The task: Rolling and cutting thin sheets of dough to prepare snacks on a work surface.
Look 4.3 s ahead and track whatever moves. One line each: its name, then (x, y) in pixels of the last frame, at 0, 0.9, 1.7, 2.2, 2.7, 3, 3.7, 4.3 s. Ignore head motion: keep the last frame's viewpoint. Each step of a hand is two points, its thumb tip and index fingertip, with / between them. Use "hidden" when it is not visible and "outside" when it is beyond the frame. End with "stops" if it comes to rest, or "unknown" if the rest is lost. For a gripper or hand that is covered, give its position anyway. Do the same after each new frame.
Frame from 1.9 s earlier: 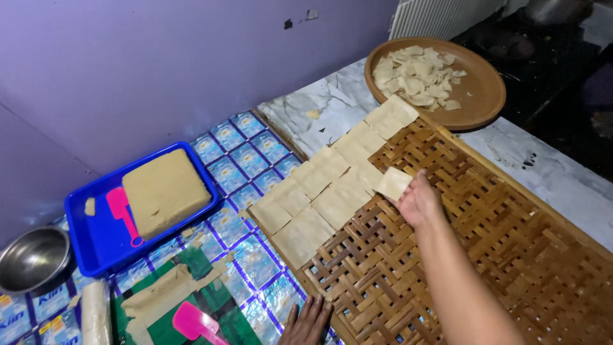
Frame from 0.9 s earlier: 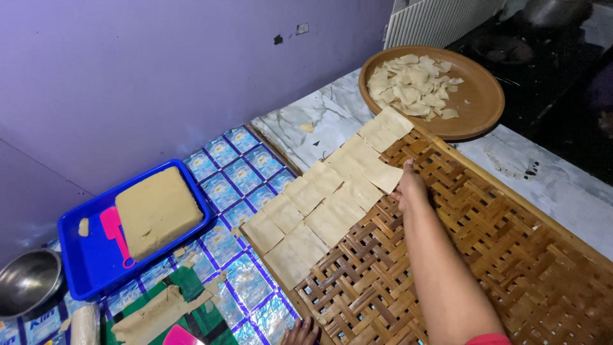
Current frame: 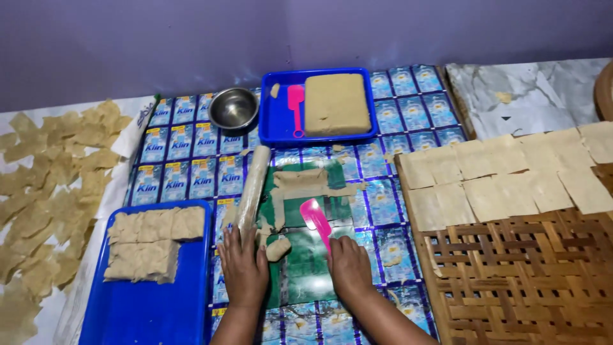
wooden rolling pin: (252, 194) (252, 194) (252, 194) (252, 194) (252, 194) (252, 194) (244, 197) (299, 191)
pink plastic spatula: (323, 228) (324, 211) (343, 232) (321, 202) (315, 200) (332, 204) (402, 233) hidden
left hand: (263, 250)/(253, 229) (267, 263)/(259, 238) (259, 251)/(258, 234) (265, 216)/(265, 207) (286, 180)/(289, 174) (293, 201)/(294, 190) (248, 220)/(226, 198) (278, 206)/(281, 181)
right hand: (329, 255)/(331, 243) (330, 219)/(336, 224) (344, 241)/(344, 239) (333, 224)/(327, 203) (324, 205)/(320, 201) (337, 200)/(345, 204) (400, 239)/(405, 227) (317, 167)/(328, 168)

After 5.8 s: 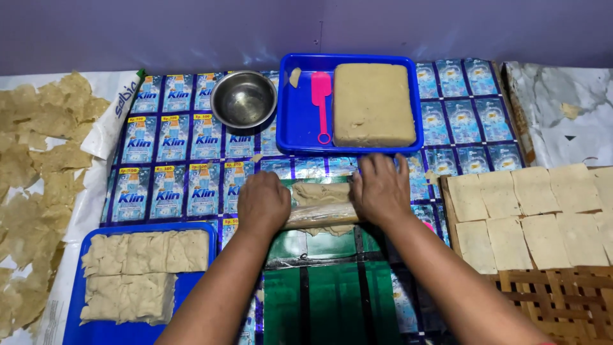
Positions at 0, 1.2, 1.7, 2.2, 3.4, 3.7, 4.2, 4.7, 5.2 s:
wooden rolling pin: (322, 215) (328, 260) (326, 231) (326, 257) (321, 223) (326, 253) (330, 248) (328, 233) (305, 243)
pink plastic spatula: (428, 227) (428, 227) (428, 227) (428, 227) (428, 227) (428, 227) (428, 227) (428, 227) (429, 243)
flattened lump of dough: (322, 198) (327, 215) stops
left hand: (283, 187)/(276, 189) (298, 269)/(289, 242) (295, 215)/(286, 192) (296, 257)/(288, 232) (288, 203)/(279, 179) (294, 260)/(286, 235) (303, 243)/(290, 218) (306, 220)/(293, 196) (281, 286)/(261, 269)
right hand: (355, 176)/(361, 166) (353, 267)/(369, 234) (351, 207)/(360, 183) (359, 247)/(365, 222) (349, 197)/(353, 170) (355, 255)/(366, 226) (354, 247)/(370, 217) (351, 217)/(363, 190) (426, 259)/(452, 250)

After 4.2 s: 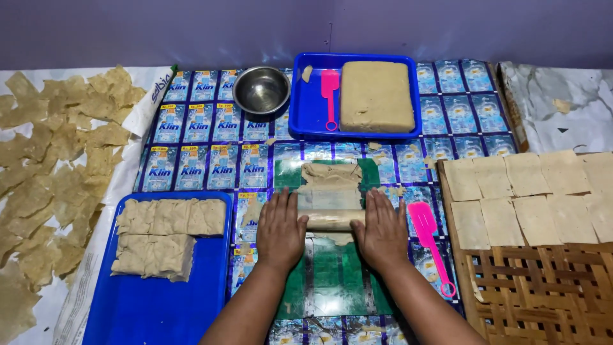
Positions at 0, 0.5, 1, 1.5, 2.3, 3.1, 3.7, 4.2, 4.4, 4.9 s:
wooden rolling pin: (331, 220) (330, 207) (308, 215) (267, 207) stops
pink plastic spatula: (430, 244) (430, 244) (426, 230) (388, 246) (362, 231) (390, 216) (374, 198) (342, 197) (321, 199) (334, 263)
left hand: (307, 215)/(295, 193) (310, 194)/(298, 174) (285, 254)/(268, 237) (270, 251)/(253, 233) stops
right hand: (353, 221)/(369, 194) (351, 194)/(362, 170) (420, 234)/(444, 226) (386, 247)/(396, 246) (357, 240)/(370, 234) (396, 222)/(390, 214) (380, 203)/(384, 197) (337, 203)/(351, 195) (318, 203)/(331, 195) (331, 267)/(341, 263)

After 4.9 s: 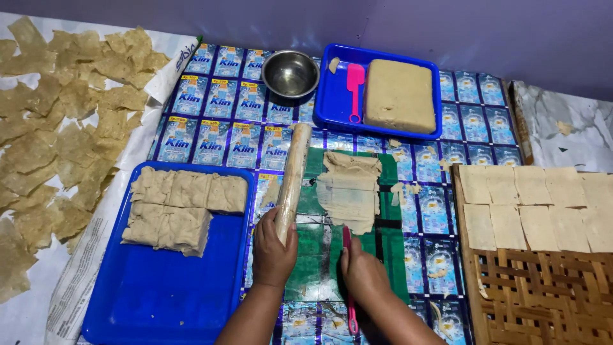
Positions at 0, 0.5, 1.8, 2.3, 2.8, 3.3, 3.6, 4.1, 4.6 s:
pink plastic spatula: (348, 249) (334, 232) (398, 221) (377, 219) (347, 217) (365, 234) (315, 246) (402, 242) (402, 197)
small dough trimming: hidden hidden hidden hidden hidden (352, 224) (310, 226) (332, 219) (332, 219)
right hand: (345, 253)/(355, 250) (333, 236)/(341, 238) (403, 224)/(400, 218) (380, 215)/(376, 218) (351, 219)/(349, 217) (368, 236)/(370, 238) (325, 265)/(314, 242) (405, 252)/(397, 235) (405, 204)/(405, 199)

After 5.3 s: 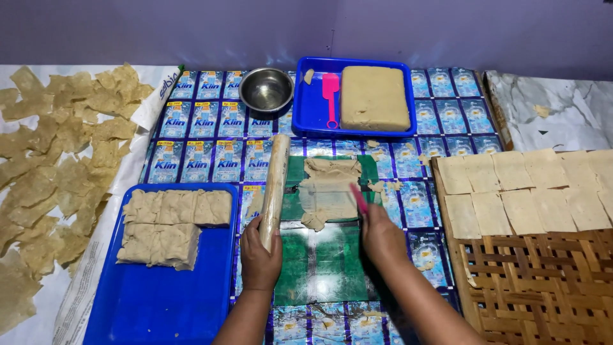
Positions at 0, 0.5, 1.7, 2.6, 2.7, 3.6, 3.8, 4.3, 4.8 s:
pink plastic spatula: (362, 204) (351, 228) (333, 224) (358, 220) stops
thin square dough sheet: (334, 205) (334, 205) (331, 202) (348, 227) (346, 230) (574, 286) outside outside outside
left hand: (276, 234)/(262, 218) (266, 240)/(250, 221) (297, 199)/(328, 203) (338, 215)/(339, 206) (332, 219)/(331, 211) (499, 312)/(504, 276) (474, 301)/(481, 283) (476, 302)/(480, 286) (470, 298)/(477, 285)
right hand: (366, 217)/(370, 214) (353, 239)/(353, 223) (341, 244)/(344, 234) (392, 216)/(355, 215) (402, 219)/(365, 222) outside outside outside outside

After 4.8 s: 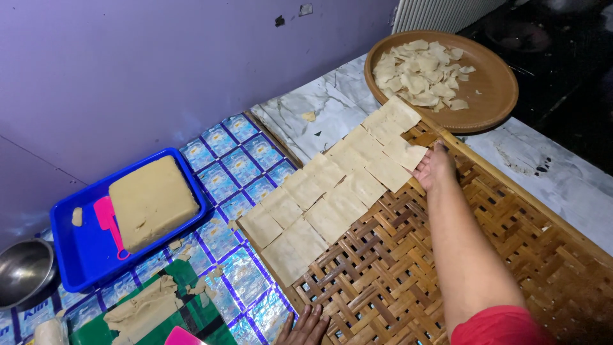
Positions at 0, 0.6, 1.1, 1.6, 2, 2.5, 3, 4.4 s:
wooden rolling pin: (52, 334) (52, 334) (52, 334) (52, 334) (52, 334) (52, 334) (52, 334) outside
pink plastic spatula: (185, 338) (185, 338) outside outside (184, 341) outside (212, 344) outside
flattened lump of dough: (143, 310) (143, 310) (143, 310) (143, 310) (144, 314) (127, 327) stops
left hand: (327, 338)/(327, 319) outside/(326, 327) outside outside outside outside outside outside
right hand: (443, 142)/(419, 149) (370, 231)/(367, 223) outside outside outside outside outside outside/(171, 339)

